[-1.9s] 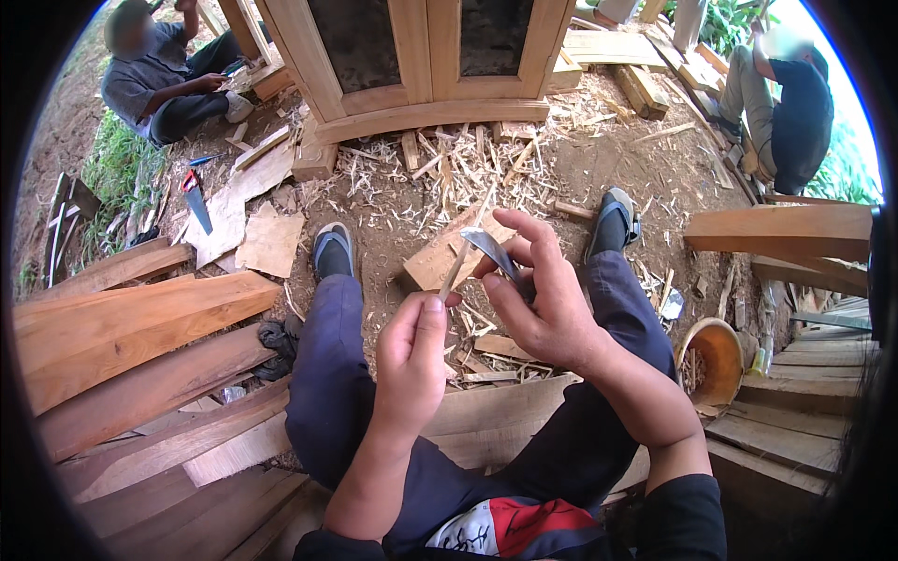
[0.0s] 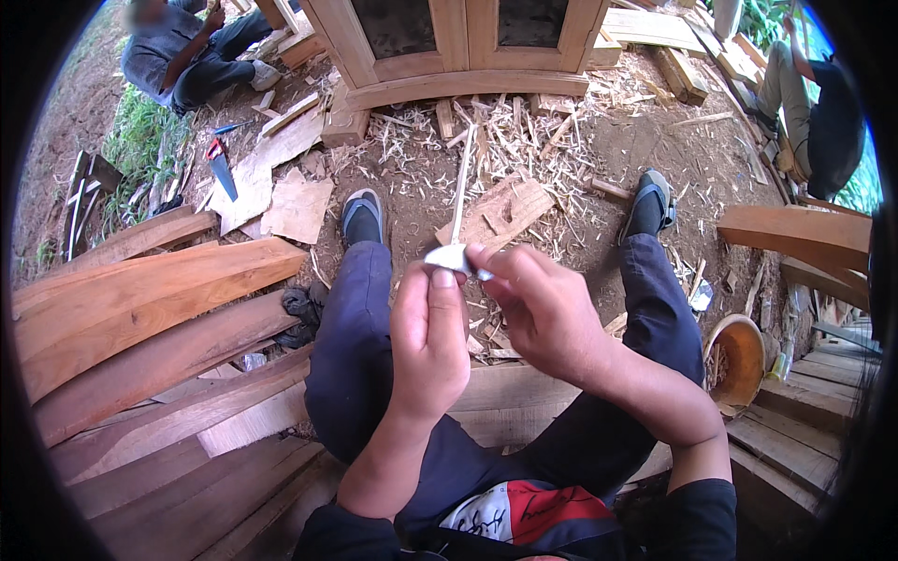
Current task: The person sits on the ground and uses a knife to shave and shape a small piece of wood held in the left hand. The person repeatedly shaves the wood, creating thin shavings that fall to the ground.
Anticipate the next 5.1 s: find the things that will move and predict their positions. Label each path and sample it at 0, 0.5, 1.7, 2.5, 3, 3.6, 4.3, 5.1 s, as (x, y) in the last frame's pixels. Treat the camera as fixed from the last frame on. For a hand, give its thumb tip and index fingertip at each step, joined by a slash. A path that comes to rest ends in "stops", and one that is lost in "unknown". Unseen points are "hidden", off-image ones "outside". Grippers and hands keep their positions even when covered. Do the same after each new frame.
carving knife with wooden handle: (474, 265) (474, 264) (510, 233) (482, 266) (493, 238) (509, 237) (489, 239) (469, 266)
thin wooden stick: (459, 210) (461, 205) (483, 218) (470, 212) (470, 245) (499, 234) (479, 228) (469, 206)
left hand: (444, 274)/(467, 275) (456, 281)/(476, 265) (468, 272)/(480, 296) (455, 263)/(467, 281) (470, 275)/(480, 280) (486, 291)/(504, 274) (459, 295)/(483, 290) (442, 279)/(469, 276)
right hand: (490, 291)/(471, 260) (484, 288)/(471, 254) (499, 250)/(500, 221) (481, 298)/(478, 248) (498, 268)/(493, 233) (507, 252)/(514, 220) (486, 270)/(500, 243) (491, 285)/(484, 269)

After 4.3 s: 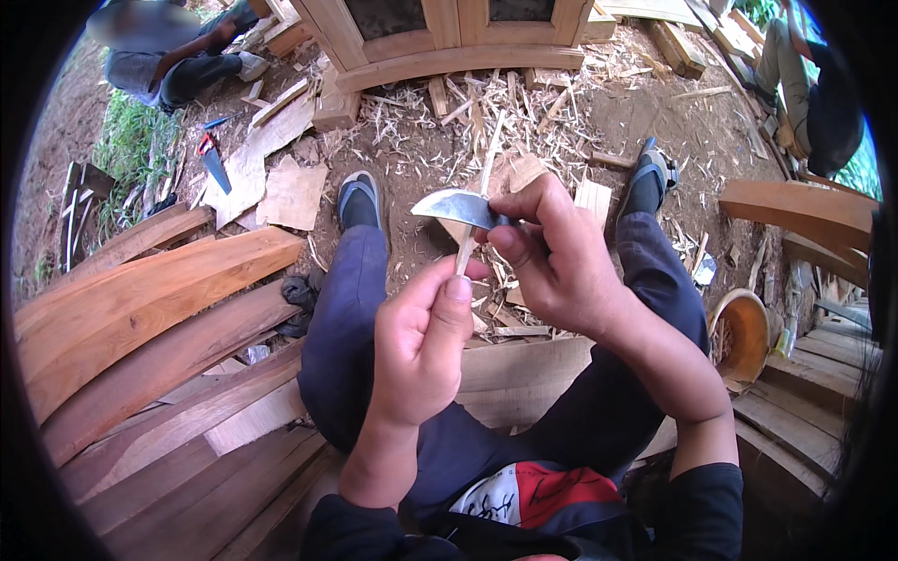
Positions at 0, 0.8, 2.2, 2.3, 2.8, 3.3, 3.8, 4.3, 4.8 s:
carving knife with wooden handle: (488, 215) (468, 243) (574, 98) (539, 150) (509, 159) (603, 197) (635, 175) (578, 239) (610, 217)
thin wooden stick: (477, 203) (465, 181) (481, 200) (453, 195) (470, 209) (510, 196) (524, 193) (464, 234) (510, 243)
left hand: (460, 274)/(485, 269) (441, 259)/(469, 254) (458, 272)/(482, 278) (442, 263)/(469, 268) (459, 273)/(483, 275) (470, 271)/(471, 247) (469, 250)/(452, 218) (497, 230)/(498, 201) (532, 258)/(537, 266)
right hand: (486, 247)/(500, 218) (492, 262)/(484, 246) (573, 135)/(564, 116) (555, 174)/(547, 154) (532, 173)/(526, 153) (565, 164)/(564, 136) (603, 142)/(603, 131) (546, 205)/(546, 206) (570, 195)/(565, 179)

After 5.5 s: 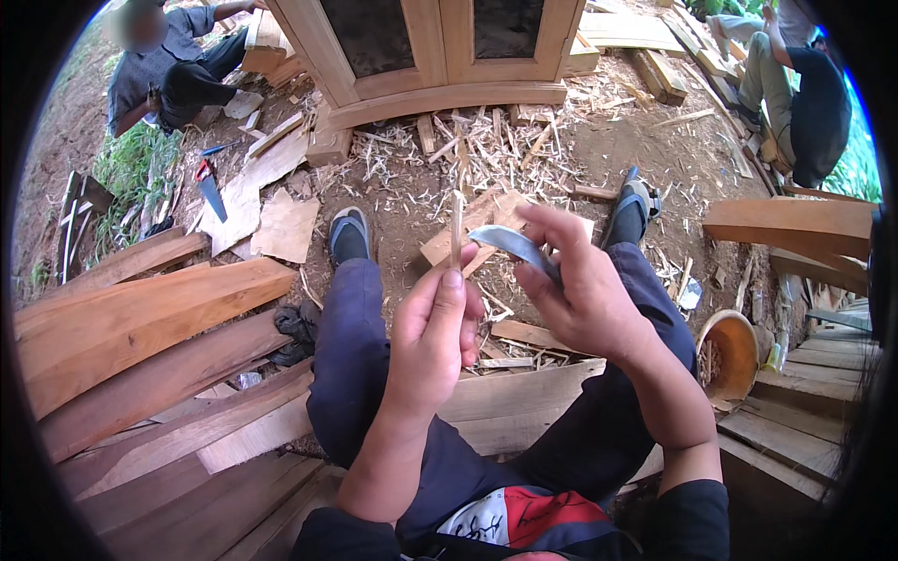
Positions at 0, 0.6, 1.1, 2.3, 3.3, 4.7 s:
carving knife with wooden handle: (540, 262) (481, 283) (495, 245) (509, 259) (547, 179) (479, 285)
thin wooden stick: (456, 264) (453, 270) (459, 278) (450, 272) (510, 322) (443, 276)
left hand: (452, 272)/(473, 250) (447, 289)/(470, 271) (454, 286)/(477, 268) (440, 282)/(460, 268) (502, 314)/(522, 306) (431, 295)/(462, 288)
right hand: (520, 268)/(520, 210) (504, 301)/(478, 272) (509, 264)/(494, 236) (505, 275)/(493, 241) (556, 200)/(546, 172) (498, 301)/(478, 273)

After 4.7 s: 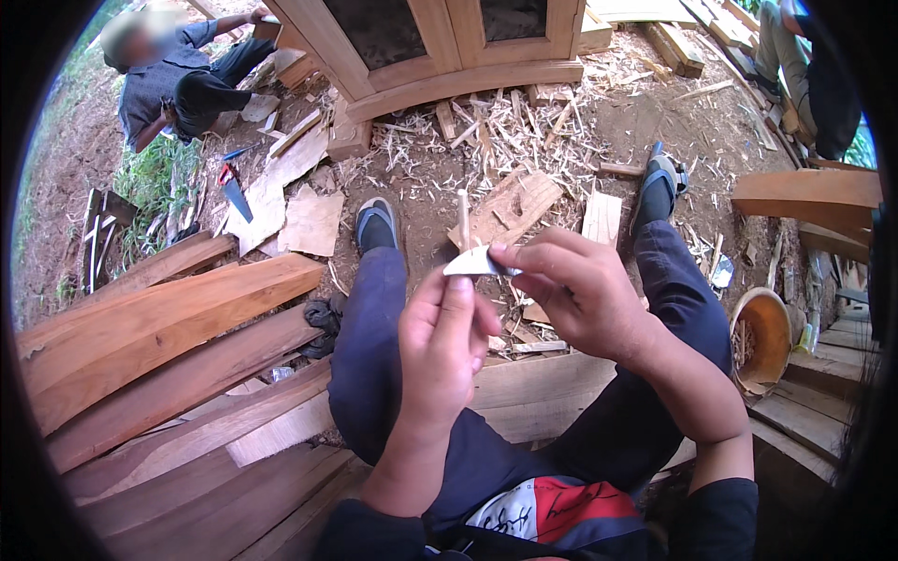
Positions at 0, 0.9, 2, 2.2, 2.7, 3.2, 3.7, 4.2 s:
carving knife with wooden handle: (502, 264) (613, 151) (521, 276) (519, 276) (586, 149) (561, 145) (519, 230) (487, 237)
thin wooden stick: (464, 255) (542, 292) (494, 266) (478, 270) (515, 285) (498, 281) (440, 271) (453, 266)
left hand: (452, 276)/(485, 268) (529, 303)/(555, 302) (493, 286)/(504, 304) (477, 286)/(494, 295) (503, 297)/(520, 286) (488, 293)/(507, 285) (425, 273)/(457, 261) (442, 277)/(475, 274)
right hand: (523, 280)/(500, 251) (605, 173)/(601, 135) (535, 293)/(519, 259) (529, 294)/(515, 258) (575, 188)/(568, 154) (564, 185)/(550, 148) (521, 253)/(498, 201) (520, 259)/(488, 234)

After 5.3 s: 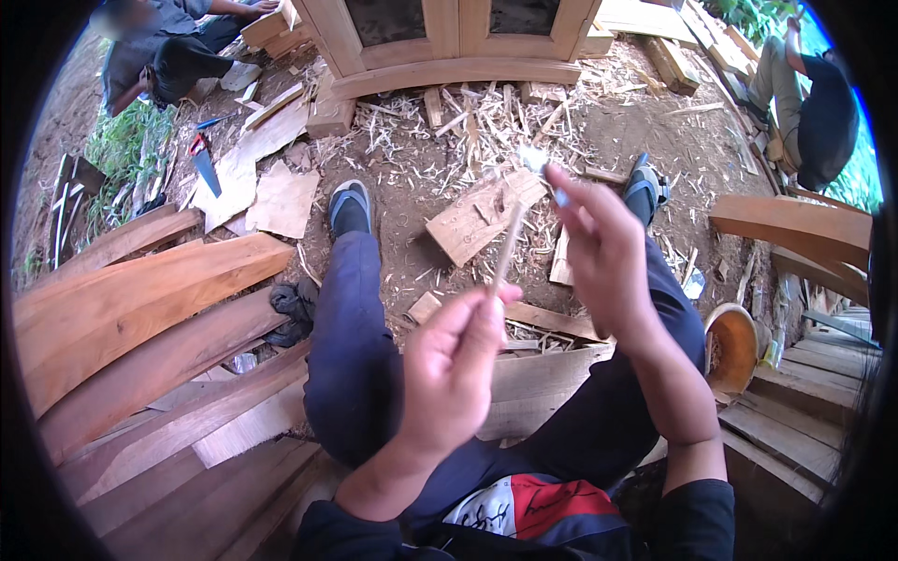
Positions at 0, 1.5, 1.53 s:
carving knife with wooden handle: (554, 187) (511, 270) (513, 262)
thin wooden stick: (500, 273) (466, 259) (468, 257)
left hand: (491, 301)/(510, 289) (455, 288)/(492, 289) (457, 290)/(494, 292)
right hand: (565, 215)/(549, 173) (539, 294)/(499, 261) (543, 289)/(504, 254)

